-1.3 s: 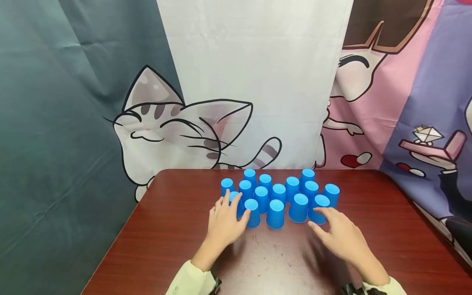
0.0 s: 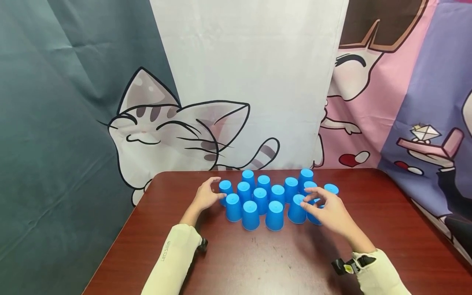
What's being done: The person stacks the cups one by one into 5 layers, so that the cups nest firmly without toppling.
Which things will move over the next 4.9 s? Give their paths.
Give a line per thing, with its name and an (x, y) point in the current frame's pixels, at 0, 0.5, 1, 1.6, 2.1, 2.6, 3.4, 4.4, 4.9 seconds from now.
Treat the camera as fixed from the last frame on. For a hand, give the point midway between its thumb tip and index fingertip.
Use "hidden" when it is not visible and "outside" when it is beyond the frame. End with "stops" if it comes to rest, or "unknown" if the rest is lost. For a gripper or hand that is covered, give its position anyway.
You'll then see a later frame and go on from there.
blue plastic cup: (226, 191) (226, 190) (226, 183) (221, 174) stops
left hand: (222, 186) (225, 187) (223, 177) (219, 169) (215, 170) (218, 176) (232, 197) stops
right hand: (304, 197) (299, 195) (297, 192) (297, 194) (297, 195) (295, 190) (276, 171) (251, 170) (248, 174)

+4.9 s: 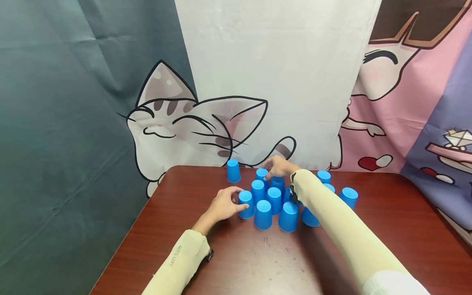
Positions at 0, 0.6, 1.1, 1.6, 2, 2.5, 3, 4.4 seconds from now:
blue plastic cup: (263, 177) (258, 172) (251, 168) stops
blue plastic cup: (246, 204) (246, 204) (246, 204) (246, 204) (246, 204) (246, 204) (246, 204) (247, 176)
left hand: (246, 199) (246, 199) (245, 199) (245, 199) (245, 199) (245, 199) (245, 199) (246, 170)
right hand: (263, 173) (259, 166) (252, 162) (249, 164) (249, 165) (252, 164) (260, 165) (277, 181)

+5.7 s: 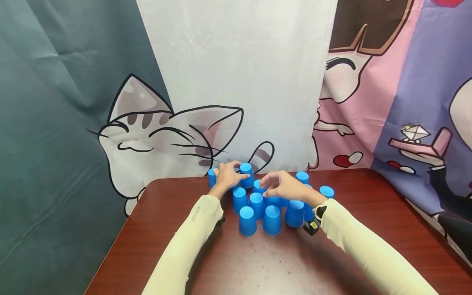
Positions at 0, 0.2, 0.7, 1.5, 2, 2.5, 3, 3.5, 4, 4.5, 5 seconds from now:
left hand: (244, 170) (244, 169) (243, 171) (242, 172) (238, 171) (243, 185) (241, 192) stops
right hand: (261, 190) (262, 191) (262, 193) (263, 194) (266, 192) (268, 189) (269, 184) (264, 182) (262, 183) (260, 185) (261, 178)

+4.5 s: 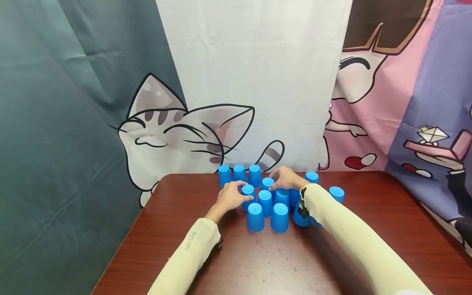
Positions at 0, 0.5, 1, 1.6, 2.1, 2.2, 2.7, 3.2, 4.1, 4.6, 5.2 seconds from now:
blue plastic cup: (268, 185) (269, 181) (269, 178) (266, 180) (268, 176) stops
blue plastic cup: (249, 196) (249, 196) (249, 196) (249, 196) (249, 196) (249, 196) (249, 196) (249, 196) (248, 195) (257, 186) (271, 176)
left hand: (249, 191) (250, 191) (250, 191) (249, 191) (249, 191) (249, 191) (249, 191) (249, 191) (249, 191) (258, 181) (270, 169)
right hand: (269, 183) (270, 176) (271, 172) (268, 174) (270, 170) (270, 170) (271, 169) (275, 165) (296, 181) (299, 183) (299, 184)

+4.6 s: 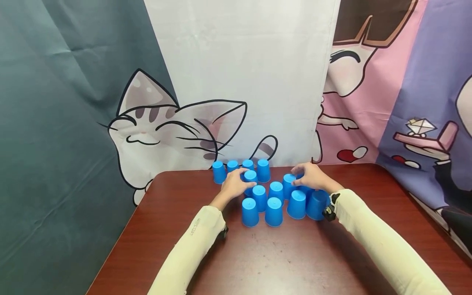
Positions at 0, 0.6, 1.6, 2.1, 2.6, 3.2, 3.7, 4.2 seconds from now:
blue plastic cup: (251, 182) (265, 172) (279, 168) stops
left hand: (251, 176) (264, 164) (278, 161) (278, 163) (276, 164) (278, 164) (275, 161) (275, 159)

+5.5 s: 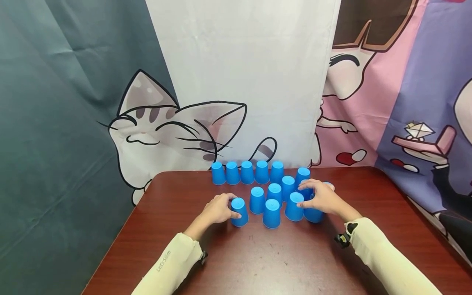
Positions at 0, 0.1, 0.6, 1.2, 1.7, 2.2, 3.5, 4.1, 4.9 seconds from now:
blue plastic cup: (239, 212) (238, 212) (226, 200) (216, 176) (216, 165) (220, 160) stops
blue plastic cup: (295, 206) (295, 206) (295, 206) (295, 206) (295, 206) (295, 206) (295, 206) (293, 206) (289, 193)
left hand: (239, 208) (238, 208) (223, 194) (213, 170) (213, 159) (216, 155) (214, 153) (218, 167) (249, 194)
right hand: (298, 197) (298, 198) (296, 199) (296, 200) (295, 201) (295, 201) (296, 202) (296, 201) (291, 185)

